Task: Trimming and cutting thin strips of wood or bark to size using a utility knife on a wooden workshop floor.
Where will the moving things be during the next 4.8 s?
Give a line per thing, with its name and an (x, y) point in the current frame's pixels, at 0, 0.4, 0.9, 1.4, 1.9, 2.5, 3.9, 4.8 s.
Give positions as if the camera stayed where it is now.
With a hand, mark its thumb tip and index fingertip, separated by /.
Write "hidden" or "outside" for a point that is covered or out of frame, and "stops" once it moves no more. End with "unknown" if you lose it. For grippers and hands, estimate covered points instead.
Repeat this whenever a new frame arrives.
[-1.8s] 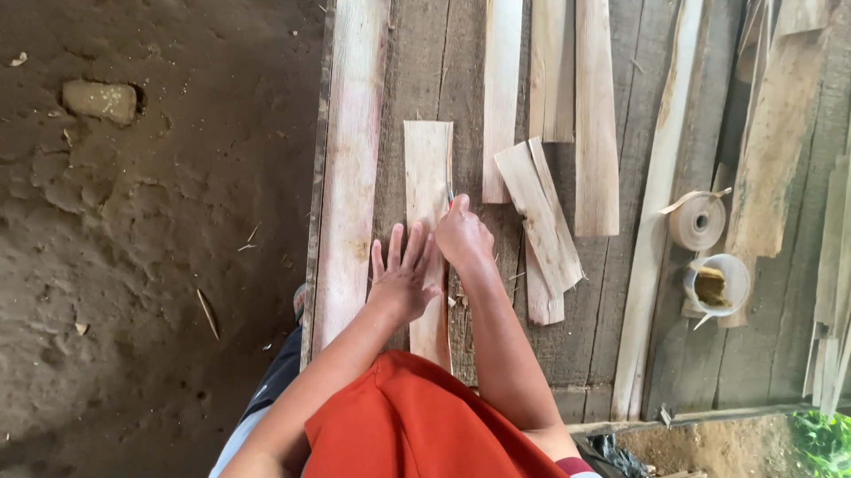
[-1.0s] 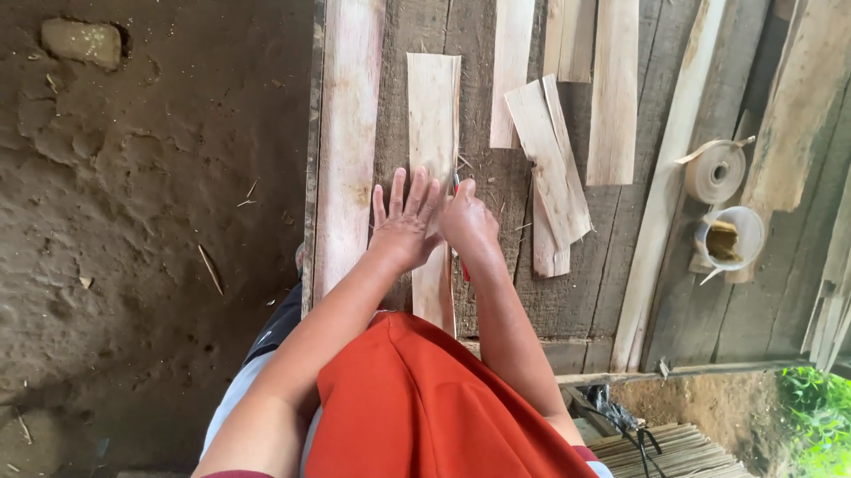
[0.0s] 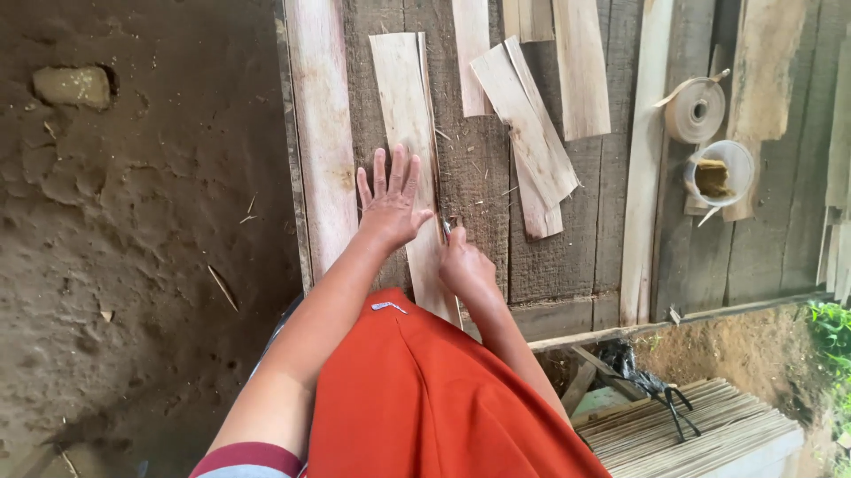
red utility knife: (451, 239) (459, 260) (456, 234) (456, 215) (448, 224) (447, 237) stops
long pale veneer strip: (415, 178) (413, 185) (418, 150) (410, 149) stops
left hand: (431, 212)/(417, 158) (427, 225)/(416, 177) (436, 254)/(437, 205) (439, 250)/(436, 205) (436, 251)/(429, 196) (436, 255)/(429, 195) (424, 242)/(427, 194) (432, 254)/(430, 194)
right hand: (443, 248)/(453, 248) (444, 256)/(456, 248) (445, 212)/(454, 214) (450, 211)/(454, 205) (435, 200)/(445, 200) (436, 214)/(443, 215) (432, 209)/(441, 209) (432, 251)/(447, 244)

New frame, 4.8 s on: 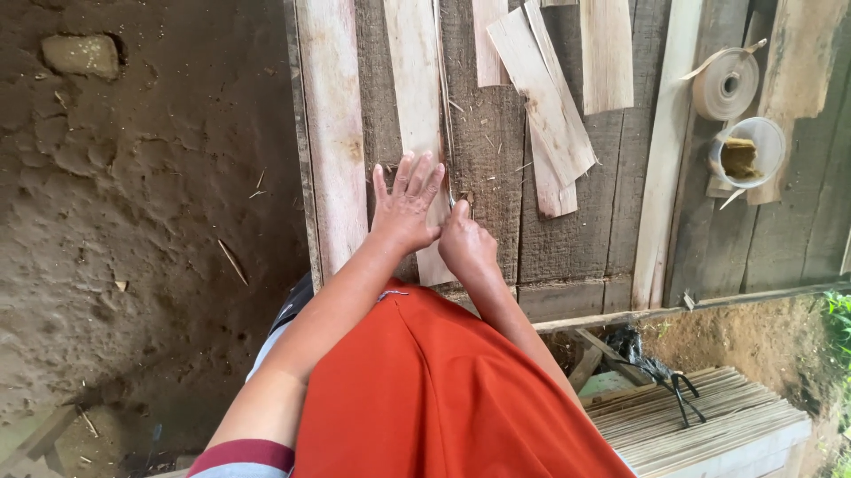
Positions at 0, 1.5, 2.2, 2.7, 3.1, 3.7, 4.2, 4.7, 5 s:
red utility knife: (455, 212) (464, 258) hidden hidden (493, 282) hidden hidden (489, 261) (489, 261)
long pale veneer strip: (420, 127) (420, 127) (420, 127) (420, 127) (420, 127) (421, 124) (441, 117) (445, 193) (469, 209)
left hand: (441, 231)/(441, 169) (458, 222)/(440, 163) (457, 221)/(436, 163) (459, 216)/(438, 160) (455, 211)/(435, 162) (422, 190)/(403, 167) (426, 190)/(414, 167) (459, 179)/(456, 136) (463, 196)/(453, 197)
right hand: (441, 228)/(457, 222) (458, 265)/(460, 263) (464, 288)/(459, 284) (456, 312)/(460, 310) (474, 284)/(482, 278) (450, 216)/(457, 212) (447, 206)/(459, 205) (536, 223)/(524, 209) (545, 236)/(558, 237)

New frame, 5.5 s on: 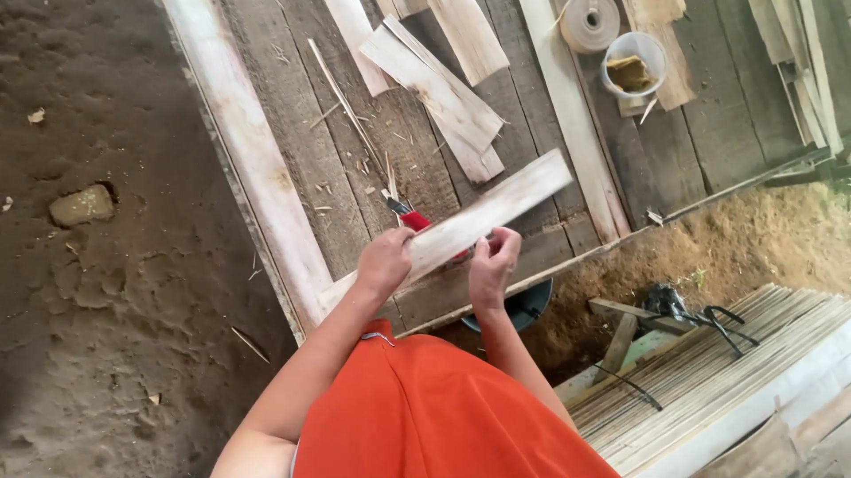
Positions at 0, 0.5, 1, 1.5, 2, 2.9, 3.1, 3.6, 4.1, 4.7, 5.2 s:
long pale veneer strip: (448, 239) (486, 264) (489, 209) (468, 161) (451, 251) (475, 282) (476, 281) stops
left hand: (406, 241)/(417, 236) (444, 272)/(445, 268) (459, 268)/(461, 261) (430, 243)/(432, 234) (444, 255)/(449, 252) (426, 292)/(424, 286) (427, 294)/(424, 287) (402, 287)/(405, 282) (371, 306)/(369, 304) (401, 301)/(399, 291) (434, 301)/(447, 277)
right hand: (484, 240)/(497, 231) (452, 265)/(450, 259) (484, 229)/(498, 222) (476, 205)/(486, 177) (485, 230)/(460, 232) (470, 277)/(473, 269) (470, 279)/(472, 270) (465, 280)/(466, 267) (413, 310)/(408, 290) (449, 283)/(451, 277) (499, 271)/(530, 228)

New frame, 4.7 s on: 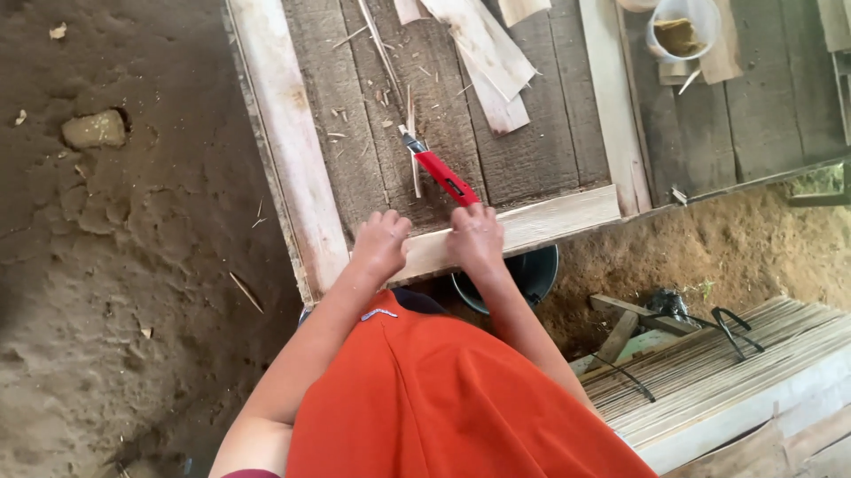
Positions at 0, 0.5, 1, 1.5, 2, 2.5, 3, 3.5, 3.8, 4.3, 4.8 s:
wide split veneer piece: (479, 35) (479, 35) (479, 35) (479, 35) (479, 35) (479, 35) (479, 35) (479, 35) (463, 31) (460, 26) (480, 124)
long thin wood sliver: (380, 48) (380, 48) (380, 48) (380, 48) (380, 48) (380, 48) (358, 42) (375, 51) (384, 50) (464, 66) (511, 132)
short thin wood sliver: (414, 146) (414, 146) (414, 146) (414, 146) (412, 138) (408, 157) (409, 160) (401, 106) (385, 64) (435, 56) hidden
left hand: (404, 245)/(403, 236) (438, 251)/(453, 228) (445, 252)/(464, 234) (433, 238)/(431, 228) (356, 211)/(357, 206) (353, 179)/(357, 174) (336, 45)/(368, 11) (363, 31)/(359, 29) outside outside (368, 41)/(375, 39)
right hand: (455, 234)/(458, 228) (509, 229)/(546, 188) (527, 217)/(559, 191) (452, 187)/(461, 166) (409, 148)/(417, 148) (398, 151)/(406, 152) (398, 156)/(405, 150) (369, 58)/(378, 71) (361, 34)/(371, 59) (457, 4)/(444, 32) (476, 67)/(473, 95)

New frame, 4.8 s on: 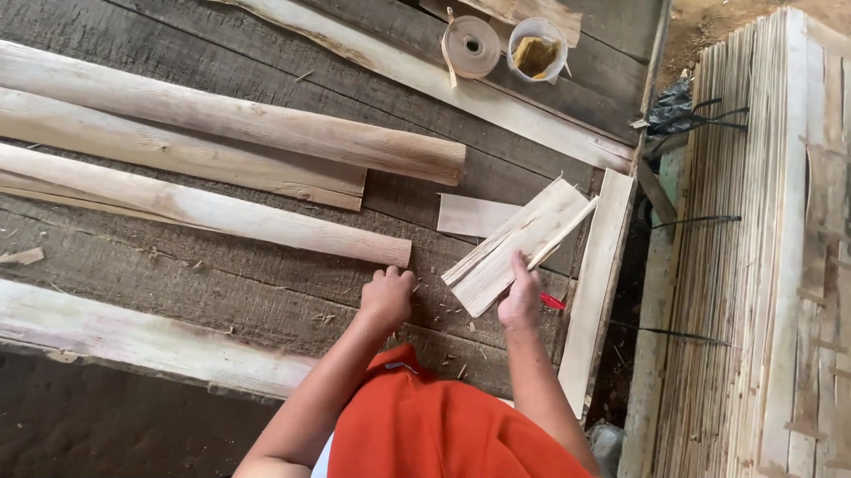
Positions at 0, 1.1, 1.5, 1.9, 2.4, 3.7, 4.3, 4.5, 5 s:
wide split veneer piece: (516, 246) (484, 289) (476, 297) (520, 305) (597, 317) hidden hidden hidden hidden
short pale veneer piece: (481, 218) (481, 218) (481, 218) (481, 218) (481, 218) (481, 218) (477, 216) (474, 223) (387, 245)
long thin wood sliver: (556, 239) (513, 276) (505, 283) (553, 294) (595, 322) hidden hidden hidden hidden
short thin wood sliver: hidden hidden (515, 305) (568, 323) hidden hidden hidden hidden hidden
left hand: (407, 297)/(405, 288) (401, 300)/(399, 293) (402, 296)/(400, 289) (500, 300)/(503, 300) (600, 338)/(581, 303) (523, 272)/(529, 262) (410, 271)/(396, 259) (367, 258)/(331, 255) (333, 232)/(321, 235)
right hand: (517, 252)/(518, 254) (481, 299)/(485, 303) (481, 311)/(488, 302) (534, 327)/(536, 314) (610, 328)/(618, 313) (530, 250)/(531, 242) (477, 237)/(484, 194) (477, 242)/(486, 220) (380, 257)/(383, 218)

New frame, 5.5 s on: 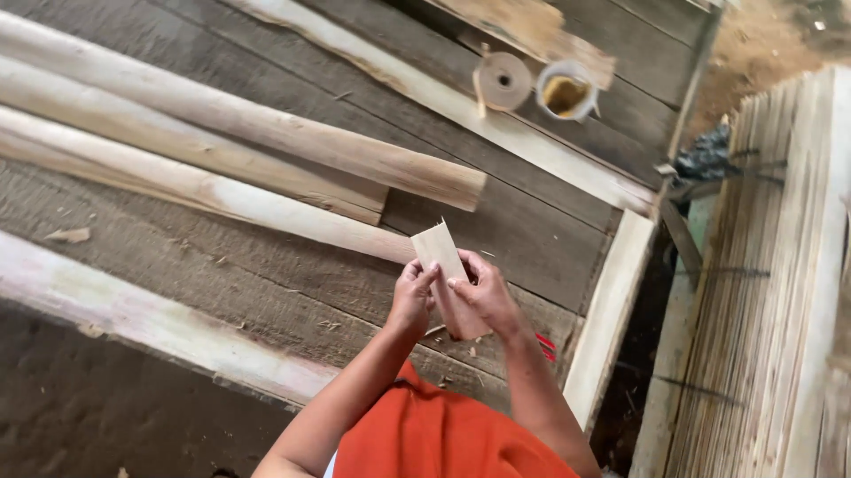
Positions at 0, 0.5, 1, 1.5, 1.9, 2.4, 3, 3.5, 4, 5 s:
short pale veneer piece: (449, 280) (537, 330) (647, 359) (706, 340) (682, 290) (682, 290) hidden hidden hidden hidden
left hand: (437, 263)/(431, 258) (504, 308)/(500, 303) (630, 373)/(618, 349) (691, 368)/(675, 351) (696, 331)/(686, 319) (676, 304)/(679, 293) (687, 238)/(688, 230) (672, 202)/(672, 184) (665, 98)/(664, 80) outside
right hand: (450, 284)/(449, 247) (566, 374)/(564, 354) (643, 404)/(645, 385) (697, 369)/(698, 353) (703, 329)/(692, 317) (678, 303)/(667, 299) (690, 233)/(680, 231) (680, 191)/(667, 191) (678, 87)/(671, 84) outside

